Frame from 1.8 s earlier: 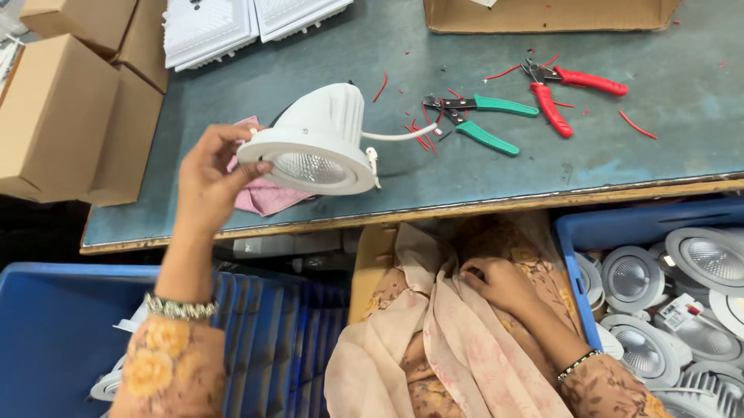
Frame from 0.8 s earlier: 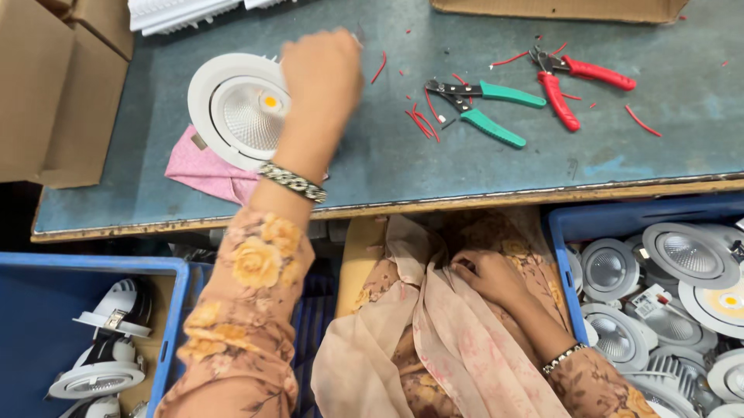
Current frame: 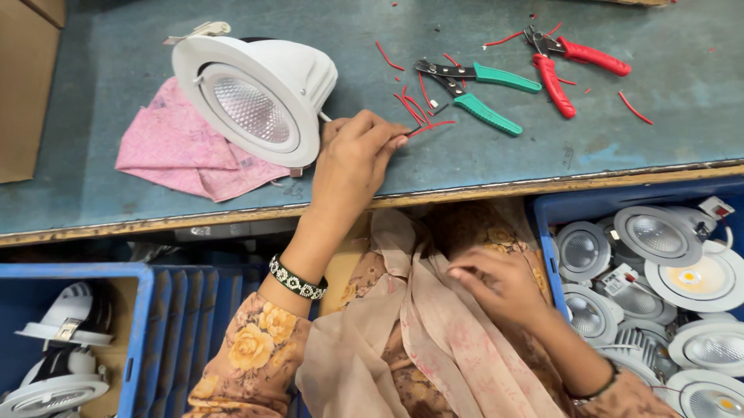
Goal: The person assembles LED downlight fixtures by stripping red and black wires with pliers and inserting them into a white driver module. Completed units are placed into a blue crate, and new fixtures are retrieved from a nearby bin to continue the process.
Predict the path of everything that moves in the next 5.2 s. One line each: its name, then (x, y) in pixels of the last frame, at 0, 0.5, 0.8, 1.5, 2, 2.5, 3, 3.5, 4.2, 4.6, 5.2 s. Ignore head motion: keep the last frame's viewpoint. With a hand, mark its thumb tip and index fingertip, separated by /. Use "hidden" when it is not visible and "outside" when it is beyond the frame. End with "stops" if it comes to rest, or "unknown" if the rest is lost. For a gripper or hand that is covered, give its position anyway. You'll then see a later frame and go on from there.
white round LED downlight with cable: (256, 95) (260, 99) (255, 102) (260, 109) stops
red-handled wire cutters: (564, 62) (557, 61) (605, 36) (433, 154) (431, 157) (432, 160) (435, 161) (426, 151) (430, 148) (428, 148) (483, 94)
left hand: (404, 140)/(403, 132) (384, 134)/(382, 127) (367, 134)/(372, 133) (380, 145)/(379, 135) (382, 146)/(382, 142) (385, 148)/(385, 146) (382, 145)/(384, 141) (375, 137)/(377, 134) stops
right hand: (459, 273)/(456, 267) (536, 96)/(586, 41) (579, 84)/(630, 24) (433, 182)/(433, 137) (433, 184)/(435, 141) (434, 184)/(436, 143) (439, 177)/(437, 146) (446, 171)/(433, 140) (441, 181)/(434, 156) (438, 183)/(435, 156) (491, 113)/(473, 106)

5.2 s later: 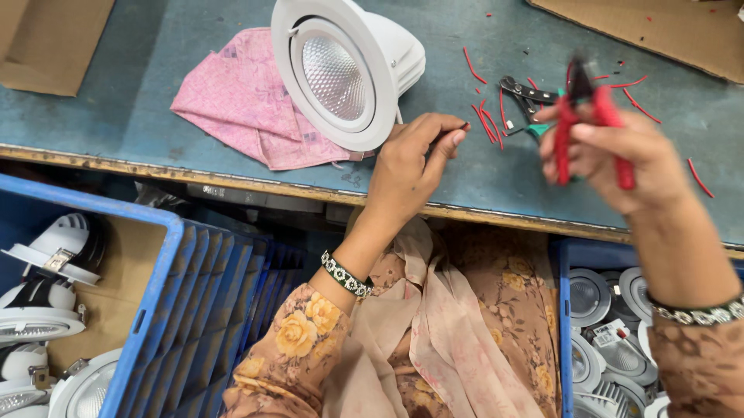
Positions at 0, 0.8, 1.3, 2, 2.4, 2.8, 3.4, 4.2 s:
white round LED downlight with cable: (344, 72) (345, 55) (348, 70) (345, 66) (342, 61) (344, 51) (346, 55) (342, 66)
red-handled wire cutters: (588, 114) (664, 107) stops
green-handled wire stripper: (532, 104) (532, 104) (532, 104) (532, 104) (532, 104) (554, 91) (601, 88) (503, 130)
left hand: (461, 134)/(459, 126) (470, 143)/(466, 131) (475, 156)/(468, 142) (469, 147)/(467, 139) (465, 134)/(457, 127) (466, 135)/(457, 128) (465, 132)/(462, 121) (452, 128)/(454, 117)
right hand: (581, 134)/(556, 121) (499, 142)/(502, 132) (484, 153)/(488, 149) (492, 145)/(495, 145) (516, 122)/(543, 92) (558, 108)/(577, 87) (568, 127)/(569, 83) (522, 153)/(510, 127)

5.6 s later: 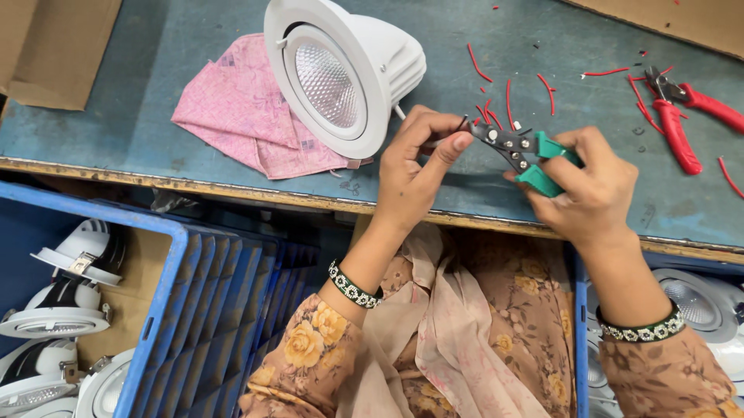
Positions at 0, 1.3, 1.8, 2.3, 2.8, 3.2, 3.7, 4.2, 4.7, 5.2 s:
green-handled wire stripper: (529, 156) (598, 130) (550, 123) (536, 116) (547, 109) (534, 110) (542, 119) (600, 125) (517, 130) (517, 136)
left hand: (466, 137)/(466, 128) (454, 141)/(456, 132) (454, 142)/(464, 138) (478, 157)/(477, 135) (477, 154)/(479, 137) (475, 148)/(478, 129) (476, 148)/(471, 141) (462, 148)/(466, 142) (461, 148)/(462, 142) (457, 147)/(458, 139)
right hand: (509, 170)/(539, 159) (581, 153)/(543, 147) (540, 145)/(531, 130) (534, 139)/(529, 118) (501, 159)/(500, 131) (493, 153)/(494, 146) (496, 154)/(501, 145) (554, 140)/(562, 140) (541, 152)/(518, 126) (537, 156)/(512, 130)

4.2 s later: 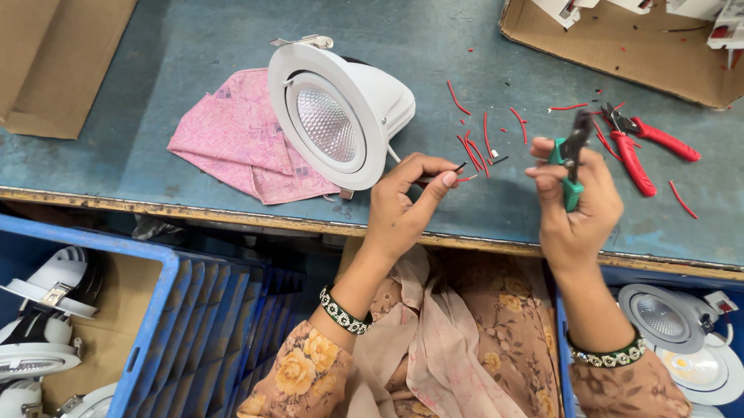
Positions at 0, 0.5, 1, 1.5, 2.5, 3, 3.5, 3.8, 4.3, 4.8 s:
green-handled wire stripper: (571, 159) (500, 160) (497, 165) (501, 175) (497, 186) (591, 134) (581, 136) stops
white driver module with wires: hidden hidden hidden hidden hidden hidden hidden hidden outside (650, 129)
right hand: (532, 169)/(538, 169) (520, 179)/(500, 156) (517, 183)/(494, 159) (500, 190)/(504, 173) (507, 204)/(487, 200) (563, 158)/(594, 150) (598, 52)/(610, 45) outside outside (708, 93)/(646, 88)

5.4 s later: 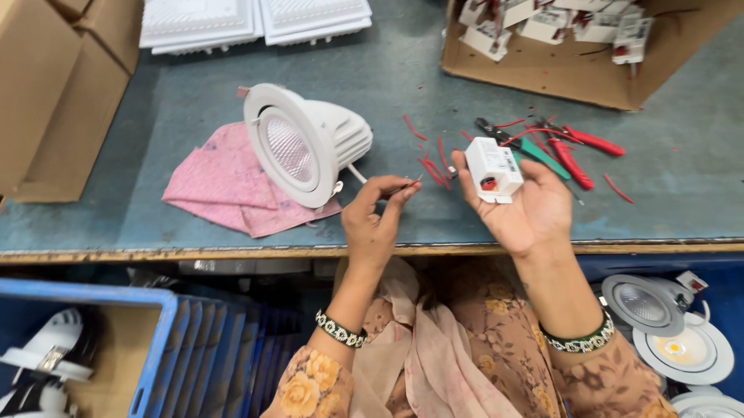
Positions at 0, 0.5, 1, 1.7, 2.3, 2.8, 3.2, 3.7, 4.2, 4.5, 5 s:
white round LED downlight with cable: (303, 142) (304, 140) (316, 155) (314, 157) (313, 157) (313, 156) (314, 154) (311, 150) (319, 155) stops
white driver module with wires: (494, 170) (477, 167) (466, 163) (451, 170) (450, 171) (446, 171) (442, 169) (445, 171) (449, 170) (455, 166) (458, 169)
left hand: (409, 188)/(406, 181) (409, 187)/(404, 180) (420, 200)/(420, 194) (417, 202)/(420, 194) (419, 200)/(420, 193) (419, 200)/(418, 192) (420, 200)/(417, 192) (421, 203)/(421, 191) (427, 199)/(420, 190) (429, 199)/(426, 190) (430, 200)/(427, 190)
right hand: (519, 158)/(480, 141) (493, 179)/(465, 150) (462, 190)/(463, 146) (450, 196)/(453, 153) (447, 200)/(452, 155) (444, 199)/(449, 155) (440, 200)/(445, 155) (446, 196)/(449, 156) (449, 194)/(449, 159) (453, 191)/(449, 159) (452, 191)/(456, 160)

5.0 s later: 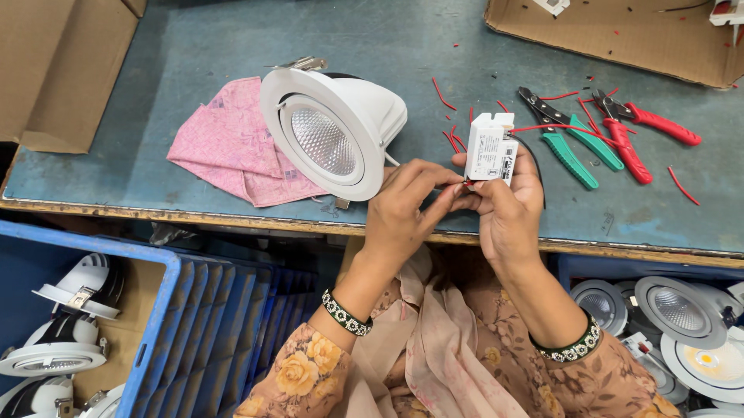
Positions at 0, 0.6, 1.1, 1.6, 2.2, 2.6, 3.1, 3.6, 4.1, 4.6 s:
left hand: (455, 187)/(452, 176) (449, 187)/(447, 177) (451, 187)/(447, 179) (448, 187)/(444, 177) (447, 185)/(442, 177) (445, 187)/(442, 177) (442, 187)/(437, 176) (442, 186)/(437, 180) (447, 190)/(441, 182) (451, 187)/(448, 172)

